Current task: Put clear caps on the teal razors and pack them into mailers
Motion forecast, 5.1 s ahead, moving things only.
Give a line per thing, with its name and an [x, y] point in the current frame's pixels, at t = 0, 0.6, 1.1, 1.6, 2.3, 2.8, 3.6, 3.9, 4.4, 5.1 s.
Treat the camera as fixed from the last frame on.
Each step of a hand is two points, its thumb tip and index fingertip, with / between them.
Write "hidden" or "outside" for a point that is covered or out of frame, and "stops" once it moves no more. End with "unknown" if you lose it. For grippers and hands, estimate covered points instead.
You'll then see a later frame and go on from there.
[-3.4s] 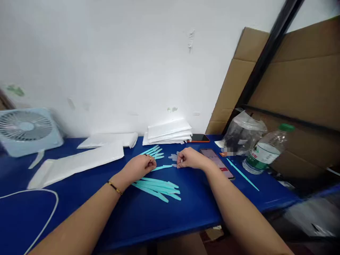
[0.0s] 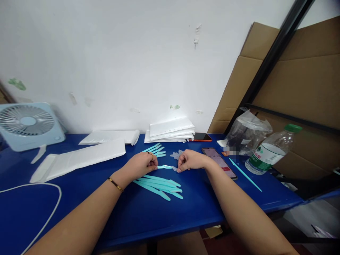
teal razor: hidden hidden hidden [159, 181] [162, 155] [159, 153] [160, 154] [160, 156] [160, 157] [161, 159]
clear razor cap: [175, 169] [171, 167] [168, 162] hidden hidden hidden hidden hidden hidden hidden
clear razor cap: hidden hidden hidden [173, 156] [174, 148] [173, 151] [170, 150] [169, 149] [170, 151] [165, 155]
left hand: [157, 167]/[156, 169] [157, 167]/[156, 169] [156, 162]/[157, 163] [164, 187]/[164, 184] [162, 158]/[166, 156] [161, 154]/[163, 153] [162, 155]/[158, 165] [161, 157]/[163, 160] [162, 158]/[166, 160] [163, 160]/[160, 168]
right hand: [179, 173]/[180, 171] [174, 170]/[173, 168] [171, 162]/[170, 160] [178, 158]/[176, 156] [177, 150]/[172, 150] [174, 153]/[171, 150] [172, 153]/[168, 151] [174, 151]/[169, 150] [175, 151]/[169, 150] [168, 159]/[162, 157]

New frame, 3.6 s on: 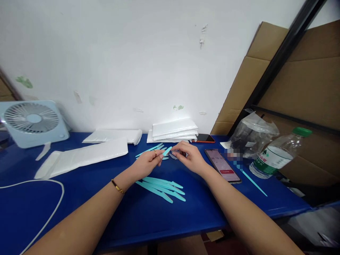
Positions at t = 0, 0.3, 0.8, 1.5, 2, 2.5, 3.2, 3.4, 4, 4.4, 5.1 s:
teal razor: hidden hidden hidden hidden hidden [165, 179] [165, 179] [167, 164] [167, 158] stops
clear razor cap: [173, 151] [173, 150] [173, 151] [168, 156] hidden hidden hidden hidden hidden hidden hidden
clear razor cap: hidden hidden hidden hidden hidden hidden [183, 155] [183, 155] [181, 150] [175, 151] [178, 152]
left hand: [165, 156]/[161, 166] [164, 158]/[166, 161] [165, 159]/[169, 161] [167, 161]/[163, 169] [164, 163]/[164, 155] [167, 177]/[164, 177] [166, 177]/[163, 179] [166, 162]/[164, 166] [166, 159]/[168, 165] [165, 157]/[166, 162] [164, 157]/[165, 162]
right hand: [175, 153]/[171, 152] [178, 152]/[172, 150] [179, 152]/[172, 151] [171, 160]/[165, 158] [178, 152]/[174, 150] [183, 154]/[179, 154] [188, 155]/[182, 152] [188, 155]/[181, 152] [182, 150]/[180, 149] [176, 154]/[174, 150] [179, 153]/[178, 150]

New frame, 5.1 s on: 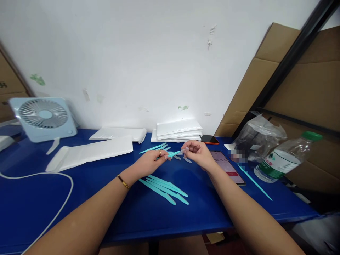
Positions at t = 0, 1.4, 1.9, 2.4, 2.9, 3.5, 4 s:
clear razor cap: hidden [185, 162] [182, 162] [179, 161] [178, 162] [174, 163] hidden
left hand: [169, 156]/[169, 161] [170, 175]/[171, 168] [171, 166]/[167, 169] [169, 161]/[166, 163] [169, 162]/[166, 164] [170, 164]/[167, 166] [170, 192]/[169, 185]
right hand: [184, 153]/[182, 150] [190, 158]/[189, 159] [183, 164]/[185, 163] [181, 165]/[180, 162] [181, 165]/[179, 163] [174, 167]/[172, 166] [179, 161]/[179, 161]

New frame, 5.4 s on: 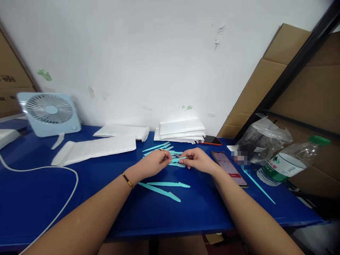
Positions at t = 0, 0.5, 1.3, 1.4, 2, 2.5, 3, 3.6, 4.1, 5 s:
teal razor: [171, 160] [172, 161] [170, 160] [169, 160] [167, 159] [165, 155] hidden hidden hidden hidden
teal razor: [168, 184] [168, 184] [168, 184] [168, 184] [168, 184] [168, 184] [168, 184] [168, 184] [168, 184] [171, 158]
clear razor cap: hidden hidden hidden hidden hidden hidden hidden hidden [198, 156] [188, 158]
left hand: [172, 161]/[172, 164] [172, 160]/[172, 163] [170, 159]/[167, 162] [170, 159]/[167, 163] [166, 156]/[163, 159] [160, 148]/[159, 151] [166, 152]/[163, 157] [169, 152]/[166, 160] [170, 162]/[169, 158] [167, 159]/[165, 161]
right hand: [180, 163]/[180, 164] [182, 162]/[182, 164] [183, 161]/[182, 163] [182, 160]/[182, 163] [186, 155]/[185, 158] [183, 157]/[181, 155] [189, 148]/[189, 144] [184, 149]/[184, 149] [200, 150]/[198, 148] [190, 159]/[188, 159]

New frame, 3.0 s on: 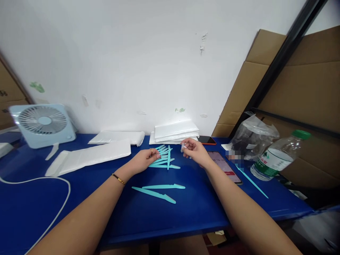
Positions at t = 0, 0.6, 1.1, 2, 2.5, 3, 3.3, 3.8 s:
teal razor: [164, 186] [164, 186] [164, 186] [165, 161] [165, 161] [175, 161] stops
teal razor: [154, 194] [154, 194] [154, 194] [154, 194] [154, 194] [154, 194] [156, 192] [162, 161]
clear razor cap: hidden hidden [192, 157] [181, 159] hidden hidden hidden hidden
clear razor cap: hidden hidden [189, 152] hidden hidden [188, 152] [189, 151] [178, 150]
left hand: [160, 155]/[158, 160] [162, 155]/[161, 163] [164, 164]/[163, 161] [161, 162]/[160, 164] [168, 168]/[172, 157] [165, 170]/[163, 167] [160, 196]/[158, 192] [165, 164]/[161, 164]
right hand: [183, 149]/[182, 145] [177, 151]/[177, 151] [195, 150]/[193, 149] [184, 160]/[182, 161] [185, 150]/[181, 149] [191, 153]/[189, 153] [192, 154]/[189, 153] [183, 150]/[183, 149]

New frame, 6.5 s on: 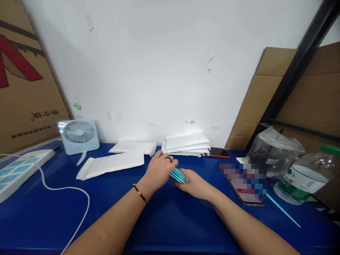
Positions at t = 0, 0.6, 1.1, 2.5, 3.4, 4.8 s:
bundle of teal razors: [177, 175] [186, 182] [203, 158] [200, 169] [192, 177] [193, 179]
white bubble mailer: [112, 163] [112, 163] [158, 164] [163, 172] [163, 177] [163, 178]
left hand: [173, 166]/[174, 167] [163, 159]/[165, 145] [159, 167]/[163, 166] [167, 180]/[172, 160] [175, 190]/[178, 168] [175, 191]/[180, 169]
right hand: [177, 185]/[178, 184] [177, 178]/[183, 186] [196, 153]/[197, 157] [212, 177]/[209, 176] [199, 185]/[191, 172] [198, 186]/[191, 175]

